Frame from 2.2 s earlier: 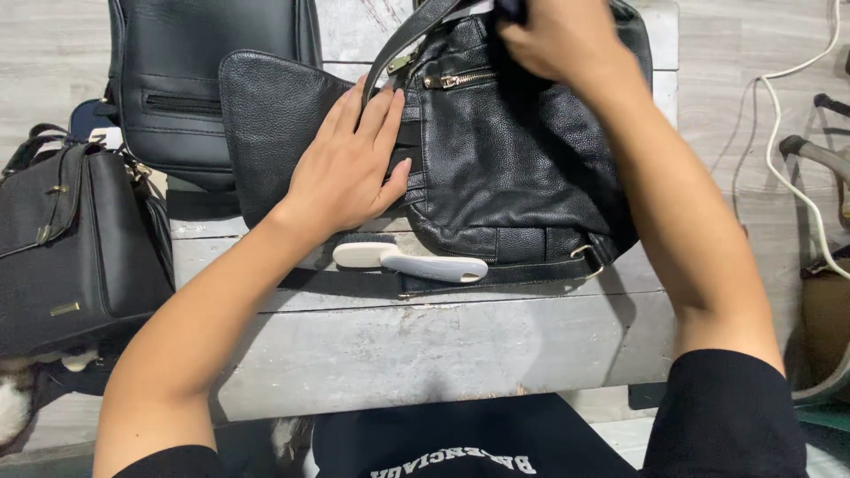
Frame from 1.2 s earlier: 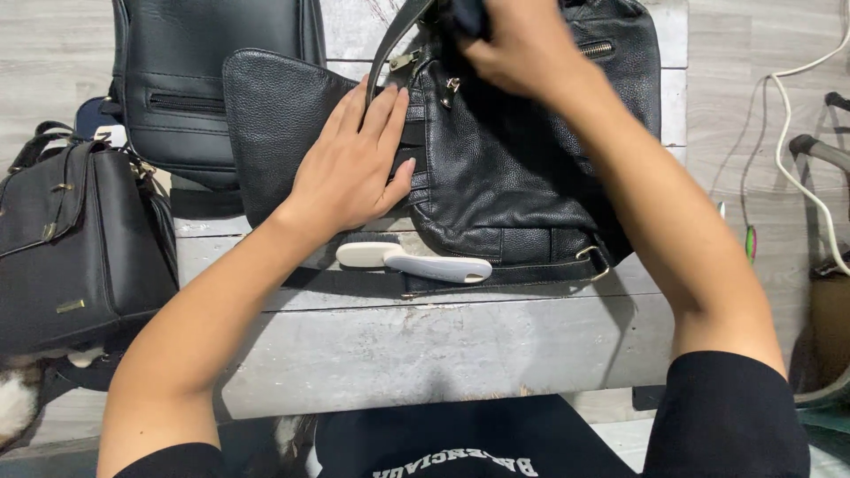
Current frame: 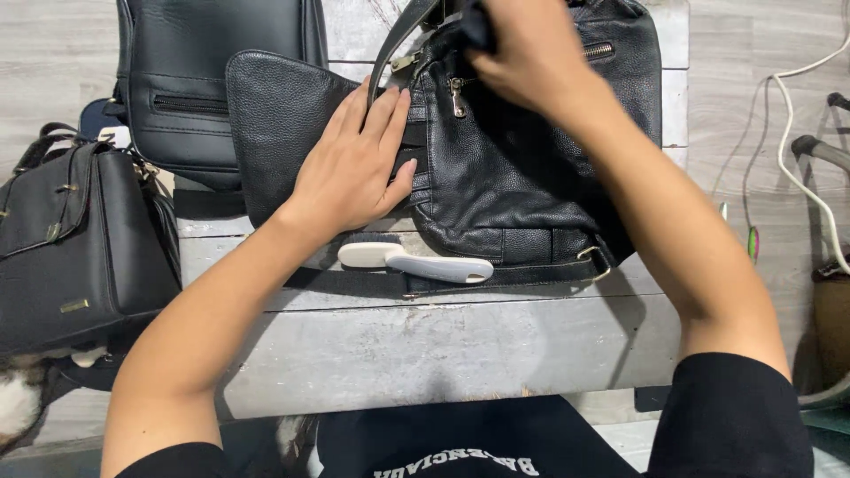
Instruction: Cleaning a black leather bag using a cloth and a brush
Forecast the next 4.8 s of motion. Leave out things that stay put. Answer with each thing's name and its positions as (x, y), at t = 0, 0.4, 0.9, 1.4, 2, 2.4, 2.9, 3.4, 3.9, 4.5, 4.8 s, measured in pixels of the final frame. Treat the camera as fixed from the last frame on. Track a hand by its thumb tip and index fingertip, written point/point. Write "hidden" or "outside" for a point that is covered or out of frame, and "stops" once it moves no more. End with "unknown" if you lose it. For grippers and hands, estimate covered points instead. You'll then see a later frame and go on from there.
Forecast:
dark navy cloth: (475, 29) (439, 82) (432, 78) (524, 150) (571, 117) (617, 127) (604, 150) (389, 242) (414, 246) (497, 253) (459, 259)
white handled brush with dark bristles: (414, 263) (414, 263) (414, 263) (414, 263) (414, 263) (463, 240) (383, 120) (387, 135) stops
left hand: (417, 162)/(406, 94) (417, 163)/(404, 98) (417, 163)/(404, 97) (426, 202)/(438, 123) (453, 234)/(441, 196) (463, 262)/(458, 216) (415, 161)/(438, 126) (431, 177)/(442, 142) (433, 181)/(446, 144) (438, 181)/(451, 147) (438, 181)/(453, 148)
right hand: (482, 51)/(474, 16) (437, 101)/(412, 70) (431, 96)/(411, 59) (495, 159)/(501, 111) (604, 94)/(608, 56) (633, 121)/(601, 82) (573, 154)/(618, 101) (435, 227)/(419, 217) (441, 255)/(450, 257) (515, 242)/(513, 227) (463, 252)/(465, 226)

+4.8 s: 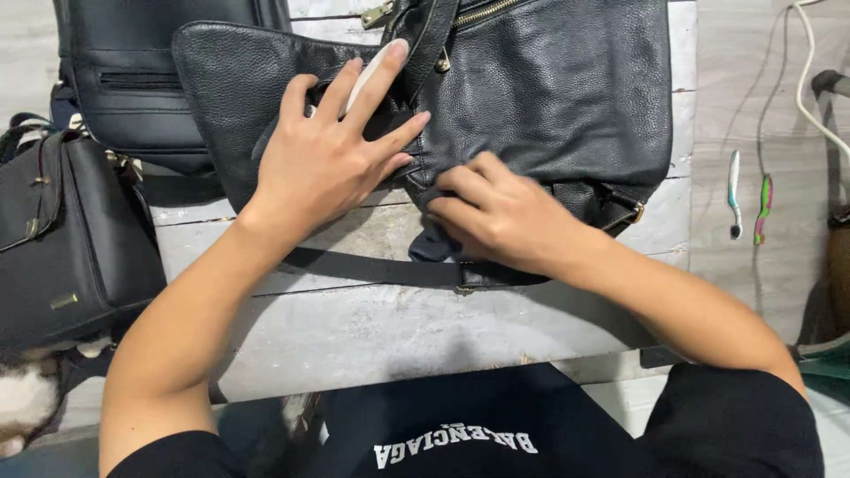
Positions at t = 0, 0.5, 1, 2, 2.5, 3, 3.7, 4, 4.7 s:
black pebbled leather backpack with gold zipper: (498, 93) (498, 93) (498, 93) (498, 93) (509, 93) (509, 96) (508, 99) (508, 97) (442, 77)
dark navy cloth: (438, 236) (523, 227) (497, 219) (721, 148) (791, 122) (765, 151) (796, 148) (762, 140) (714, 125)
white handled brush with dark bristles: (355, 98) (352, 99) (352, 97) (343, 112) (343, 112) (343, 112) (343, 112) (343, 112) (368, 86)
left hand: (411, 152)/(424, 114) (408, 151)/(421, 116) (410, 150)/(422, 116) (490, 316)/(486, 258) (506, 282)/(483, 255) (460, 14)/(435, 19) (634, 172)/(647, 152) (634, 164)/(633, 142) (383, 102)/(349, 71)
right hand: (443, 228)/(442, 200) (549, 223)/(568, 217) (529, 208)/(540, 213) (825, 126)/(773, 50) outside/(848, 81) (849, 148)/(825, 84) outside (824, 115)/(815, 94) (710, 85)/(729, 28)

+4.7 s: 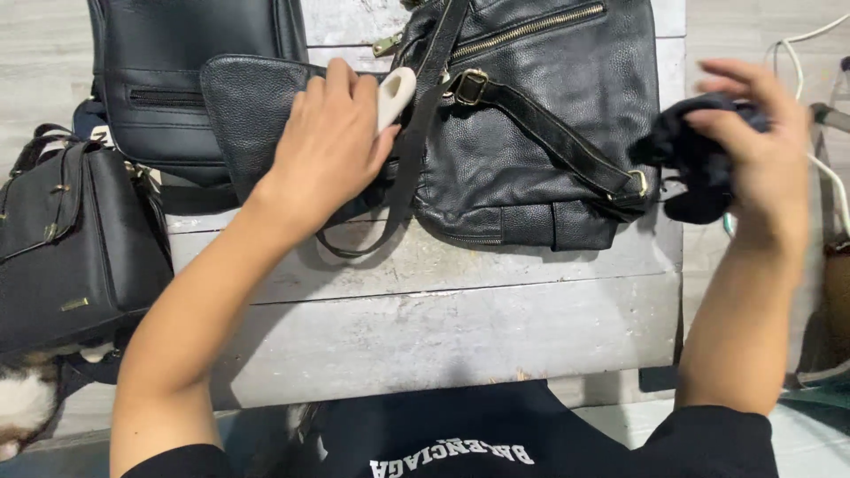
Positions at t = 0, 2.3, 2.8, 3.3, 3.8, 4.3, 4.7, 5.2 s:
black pebbled leather backpack with gold zipper: (502, 122) (502, 122) (502, 122) (452, 101) stops
dark navy cloth: (697, 157) (618, 111) (626, 116) stops
white handled brush with dark bristles: (379, 113) (185, 22) (554, 138) (692, 107) (565, 229) (548, 240) (550, 228) (574, 232)
left hand: (392, 128)/(362, 99) (302, 43)/(213, 22) (561, 181)/(636, 251) (523, 229)/(523, 187) (523, 189)/(513, 168) (525, 172)/(508, 161) (524, 163)/(505, 154) (524, 161)/(507, 152)
right hand: (694, 120)/(709, 70) (631, 77)/(659, 32) (557, 167)/(540, 124) (637, 129)/(640, 96) (568, 241)/(549, 216) (564, 246)/(540, 218) (555, 249)/(533, 215) (579, 246)/(556, 219)

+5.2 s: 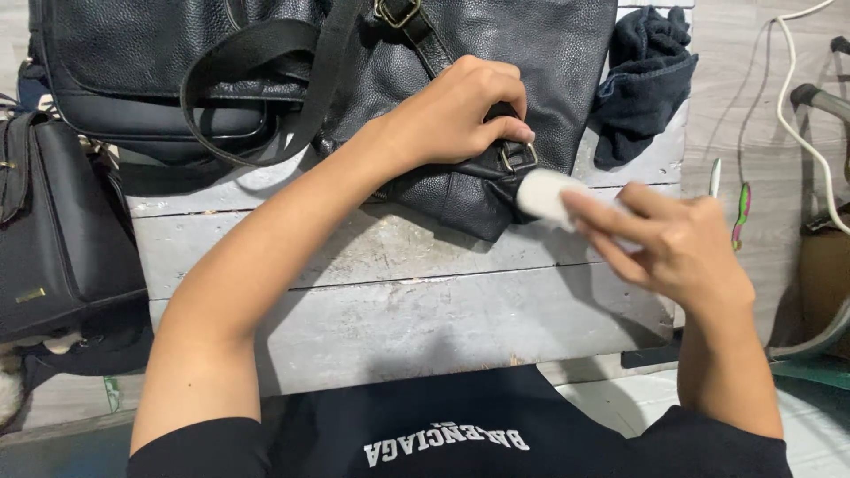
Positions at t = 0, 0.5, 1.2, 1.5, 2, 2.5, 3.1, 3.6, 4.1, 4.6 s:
white handled brush with dark bristles: (582, 212) (590, 219) (603, 186) (590, 202) (561, 207) (546, 207) (574, 237) (556, 221) (553, 211) (563, 233)
left hand: (531, 135)/(513, 125) (534, 134)/(512, 124) (532, 135)/(511, 125) (534, 135)/(512, 125) (534, 132)/(513, 125) (535, 127)/(517, 120) (538, 117)/(519, 112) stops
right hand: (587, 227)/(564, 199) (596, 239)/(573, 212) (603, 213)/(580, 185) (593, 229)/(566, 201) (563, 221)/(543, 191) (549, 219)/(534, 190) (568, 248)/(550, 217) (550, 230)/(548, 198) (549, 224)/(545, 191) (561, 243)/(554, 213)

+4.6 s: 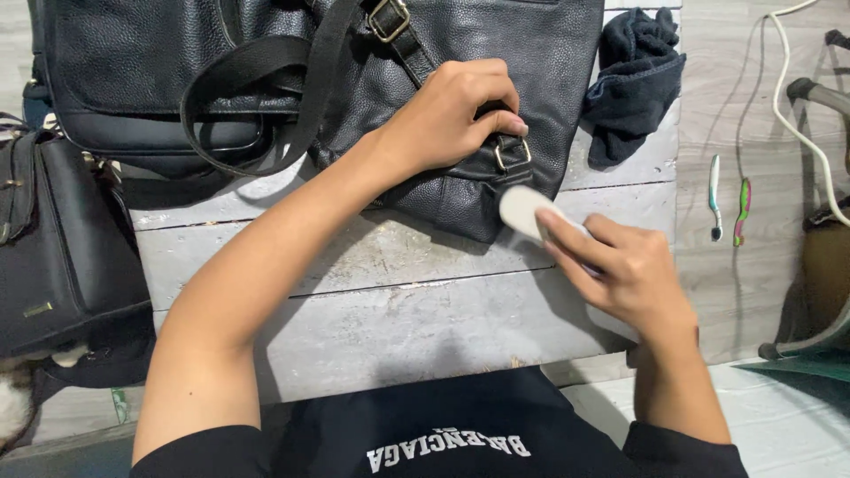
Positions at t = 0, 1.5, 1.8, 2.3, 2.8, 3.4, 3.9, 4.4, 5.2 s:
black pebbled leather backpack with gold zipper: (432, 72) (445, 95) stops
white handled brush with dark bristles: (555, 234) (560, 183) (553, 200) (544, 199) (551, 189) stops
left hand: (527, 125)/(507, 117) (502, 254)/(503, 240) (492, 254)/(496, 239) (496, 256)/(495, 238) (468, 270)/(482, 248) (460, 261)/(474, 252) (495, 261)/(509, 233) (492, 239)/(500, 220) (508, 251)/(525, 236)
right hand: (554, 244)/(545, 214) (520, 219)/(554, 186) (528, 215)/(549, 207) (540, 214)/(546, 202) (553, 197)/(550, 195) (532, 196)/(552, 206) (525, 200)/(549, 210) (530, 200)/(548, 209) (532, 202)/(549, 211)

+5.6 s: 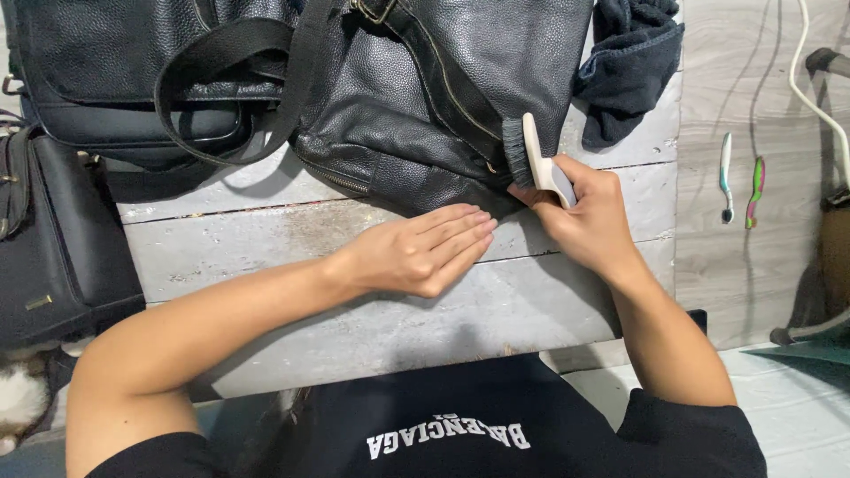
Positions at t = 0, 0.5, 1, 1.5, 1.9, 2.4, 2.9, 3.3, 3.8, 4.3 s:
white handled brush with dark bristles: (542, 170) (562, 185) (523, 239) (493, 246) (499, 222) (507, 221) (517, 224) (503, 252) (520, 199) (344, 213)
left hand: (475, 252)/(492, 241) (468, 218)/(494, 181) (495, 170)/(531, 144) (491, 171)/(528, 145) (489, 171)/(525, 145) (490, 173)/(525, 145) (488, 172)/(524, 146) (490, 171)/(524, 145) (488, 188)/(528, 127) (321, 243)/(331, 188)
right hand: (516, 186)/(540, 197) (556, 210)/(574, 172) (527, 245)/(520, 220) (498, 254)/(490, 221) (492, 245)/(485, 209) (503, 248)/(493, 210) (512, 247)/(500, 215) (510, 258)/(498, 227) (516, 224)/(519, 176) (608, 100)/(662, 20)

